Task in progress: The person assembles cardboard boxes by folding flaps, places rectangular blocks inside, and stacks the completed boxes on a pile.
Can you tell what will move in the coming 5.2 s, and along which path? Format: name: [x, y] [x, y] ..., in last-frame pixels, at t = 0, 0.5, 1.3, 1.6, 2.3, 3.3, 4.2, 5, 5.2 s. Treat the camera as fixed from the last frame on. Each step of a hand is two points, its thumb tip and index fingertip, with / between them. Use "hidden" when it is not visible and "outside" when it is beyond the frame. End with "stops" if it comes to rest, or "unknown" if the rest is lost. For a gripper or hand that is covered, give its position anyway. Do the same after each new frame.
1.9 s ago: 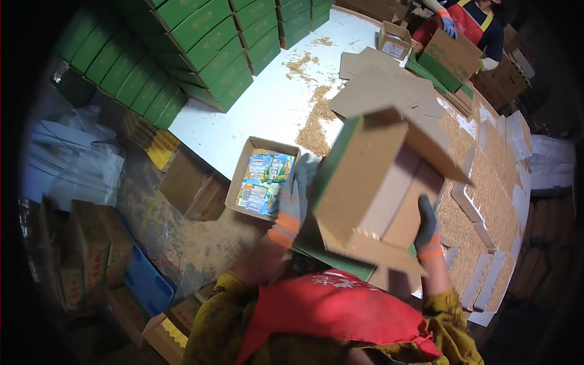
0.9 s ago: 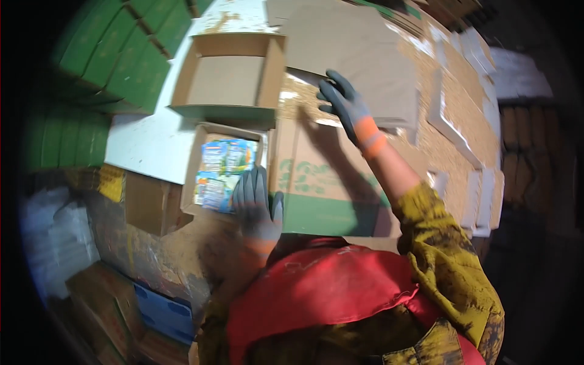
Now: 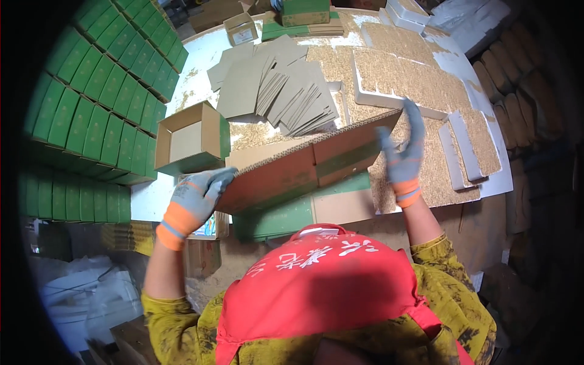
green and brown cardboard box: [310, 164] [293, 175] [289, 173] [286, 189] [285, 185] [289, 181] [306, 179] [301, 187] [301, 187]
white foam tray of husks: [476, 146] [476, 146] [476, 146] [476, 146] [476, 146] [448, 139] [304, 183] [286, 189] [286, 189]
grey cardboard sheet: hidden hidden hidden hidden hidden hidden [228, 90] [219, 84] [261, 57]
left hand: [223, 182]/[231, 169] [229, 187]/[230, 176] [272, 181]/[265, 171] [242, 174]/[226, 167] [230, 171]/[228, 158] [244, 166]/[236, 159] [215, 188]/[212, 185] [200, 220]/[198, 221] [225, 193]/[223, 183]
right hand: [383, 131]/[407, 104] [331, 218]/[325, 184] [309, 162]/[298, 116] [343, 188]/[337, 156] [400, 195]/[410, 171] [472, 188]/[472, 174] [351, 190]/[360, 179] [260, 76]/[257, 69] [323, 60]/[321, 52]

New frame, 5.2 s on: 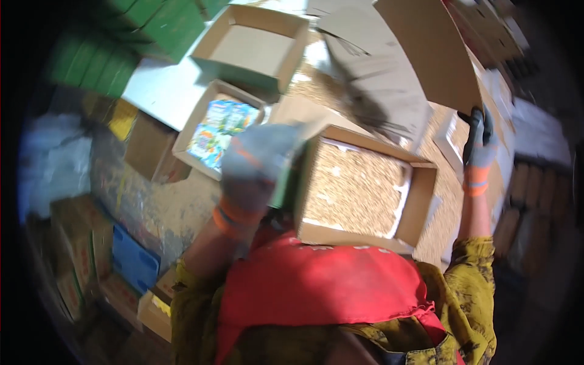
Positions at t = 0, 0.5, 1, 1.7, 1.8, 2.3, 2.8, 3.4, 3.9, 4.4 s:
green and brown cardboard box: [360, 190] [366, 196] [370, 192] [355, 187] [363, 192] [365, 68] [254, 33] [259, 25] stops
green and brown cardboard box: [301, 119] [301, 119] [301, 119] [301, 119] [301, 119] [301, 119] [301, 119] [352, 173] [449, 221] [453, 244]
grey cardboard sheet: [433, 50] [373, 204] [404, 217] [369, 193] [376, 197] [359, 59] [239, 30] [249, 21] stops
left hand: [292, 156]/[296, 142] [319, 164]/[320, 136] [305, 167]/[312, 143] [329, 182]/[314, 155] [337, 183]/[318, 150] [174, 60]/[188, 54] [191, 59]/[204, 61] [301, 149]/[287, 122] [323, 155]/[330, 135] [358, 122]/[359, 112]
right hand: [476, 113]/[475, 101] [403, 234]/[394, 226] [422, 237]/[418, 223] [387, 200]/[397, 182] [387, 202]/[396, 187] [394, 106]/[376, 98] [293, 38]/[306, 42] [406, 189]/[412, 188] [465, 201]/[483, 193] [389, 255]/[410, 246]

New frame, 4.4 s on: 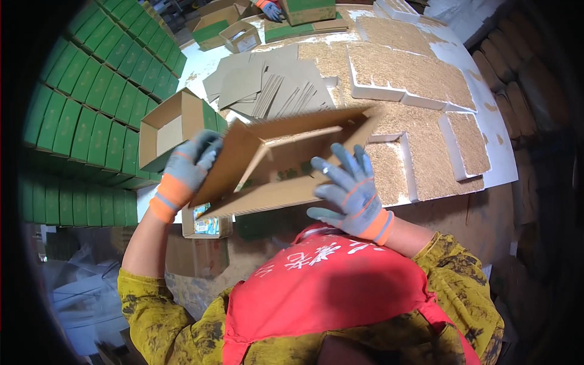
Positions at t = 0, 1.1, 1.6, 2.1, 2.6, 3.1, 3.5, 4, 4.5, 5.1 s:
green and brown cardboard box: [287, 160] [280, 191] [302, 171] [277, 191] [275, 190] [298, 181] [265, 194] [307, 173] [301, 180] [301, 180]
white foam tray of husks: [465, 144] [465, 144] [465, 144] [465, 144] [464, 143] [401, 131] [313, 175] [306, 179] [301, 184] [301, 184]
grey cardboard sheet: hidden hidden hidden hidden hidden hidden hidden hidden [278, 98] [299, 77]
left hand: [214, 150]/[215, 144] [240, 180]/[231, 170] [218, 182]/[212, 157] [222, 166]/[230, 158] [227, 173]/[227, 164] [250, 170]/[243, 156] [246, 162]/[247, 154] [208, 204]/[198, 205] [200, 216]/[202, 227] [183, 220]/[185, 220]
right hand: [321, 211]/[327, 191] [342, 166]/[329, 166] [363, 130]/[345, 136] [367, 198]/[378, 161] [472, 162]/[482, 167] [451, 165]/[443, 152] [359, 183]/[363, 138] [338, 182]/[348, 173] [298, 99]/[300, 70] [331, 62]/[336, 64]

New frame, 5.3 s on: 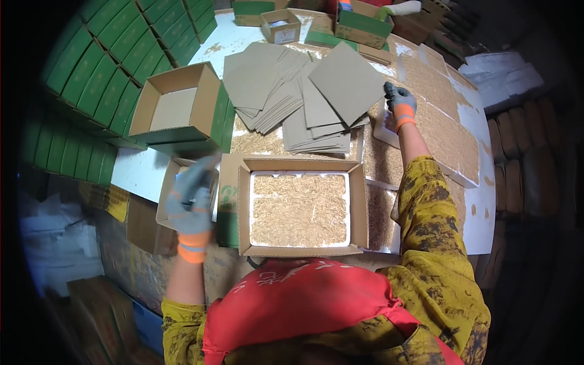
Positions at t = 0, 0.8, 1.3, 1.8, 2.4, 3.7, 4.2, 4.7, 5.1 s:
green and brown cardboard box: [301, 207] [298, 209] [302, 205] [302, 211] [255, 73] [164, 91] stops
green and brown cardboard box: [228, 201] [228, 201] [228, 201] [228, 201] [228, 201] [287, 201] [296, 194] [313, 215] [302, 210]
grey cardboard sheet: [349, 82] [293, 209] [298, 209] [304, 210] [251, 70] [154, 93] stops
left hand: [204, 184]/[201, 167] [244, 199]/[243, 180] [242, 200]/[252, 199] [278, 223]/[254, 195] [124, 141]/[138, 131] [248, 202]/[231, 182] [238, 194]/[220, 177] [241, 209]/[251, 196] [217, 159]/[210, 149]
right hand: [388, 85]/[389, 93] [334, 239]/[314, 226] [374, 195]/[369, 171] [334, 216]/[344, 193] [307, 93]/[298, 94] [339, 195]/[362, 187] [353, 186]/[358, 176] [315, 202]/[336, 153] [350, 260]/[367, 251]

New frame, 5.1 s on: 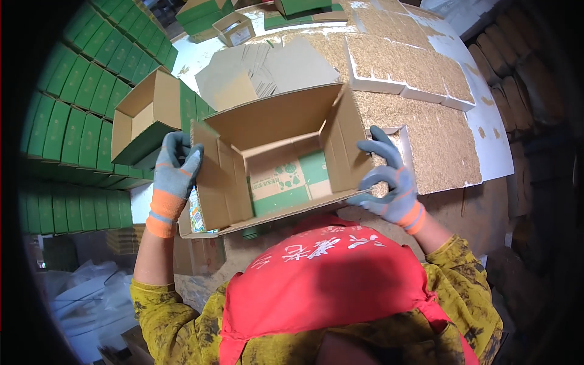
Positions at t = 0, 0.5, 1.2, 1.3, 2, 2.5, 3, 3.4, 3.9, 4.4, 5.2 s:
green and brown cardboard box: [278, 160] [280, 174] [299, 163] [282, 153] [289, 179] [282, 178] [249, 203] [289, 194] [301, 190] [310, 188] [294, 188]
white foam tray of husks: [433, 160] [433, 160] [433, 160] [433, 160] [433, 160] [422, 152] [307, 177] [301, 187] [302, 193] [309, 193] hidden
grey cardboard sheet: [301, 66] [301, 66] [301, 66] [301, 66] [301, 66] [301, 66] [301, 66] [301, 66] [301, 66] [306, 77] [284, 191]
left hand: [207, 151]/[199, 146] [256, 161]/[270, 170] [220, 183]/[215, 161] [188, 185]/[207, 163] [227, 169]/[229, 162] [224, 171]/[224, 161] [232, 162]/[238, 154] [214, 188]/[212, 183] [210, 215]/[202, 219] [196, 217]/[193, 220] [223, 200]/[217, 190]
right hand: [355, 204]/[368, 190] [316, 187]/[311, 159] [364, 137]/[351, 130] [355, 158]/[349, 143] [439, 182]/[446, 190] [446, 181]/[454, 172] [354, 163]/[350, 125] [318, 168]/[319, 135] [330, 163]/[330, 153] [324, 78]/[334, 65] [327, 201]/[315, 199]

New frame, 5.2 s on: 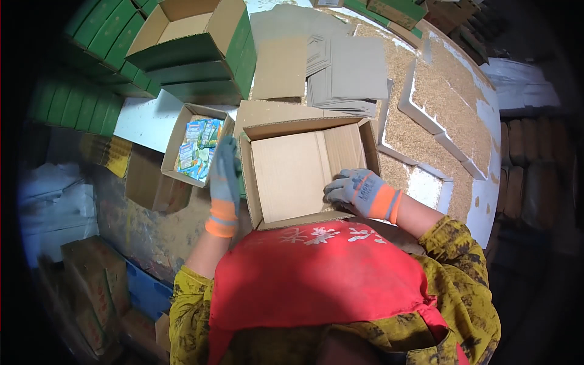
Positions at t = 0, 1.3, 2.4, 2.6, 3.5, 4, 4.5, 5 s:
green and brown cardboard box: [308, 173] [340, 110] [175, 12] stops
green and brown cardboard box: [269, 114] [269, 114] [289, 148] [301, 154] [330, 160] [314, 155] [325, 145] [308, 156]
grey cardboard sheet: [301, 173] [352, 125] hidden hidden hidden hidden hidden hidden
left hand: [235, 155]/[230, 140] [222, 98]/[225, 85] [201, 111]/[190, 93] [271, 159]/[254, 135] [266, 162]/[275, 151] [241, 115]/[233, 104] [292, 150]/[299, 135] [279, 125]/[254, 104]
right hand: [342, 204]/[330, 195] [394, 125]/[373, 118] [329, 112]/[345, 100] [357, 160]/[377, 159] [333, 166]/[354, 116] [374, 228]/[388, 221] [354, 189]/[350, 172] [351, 182]/[353, 158]

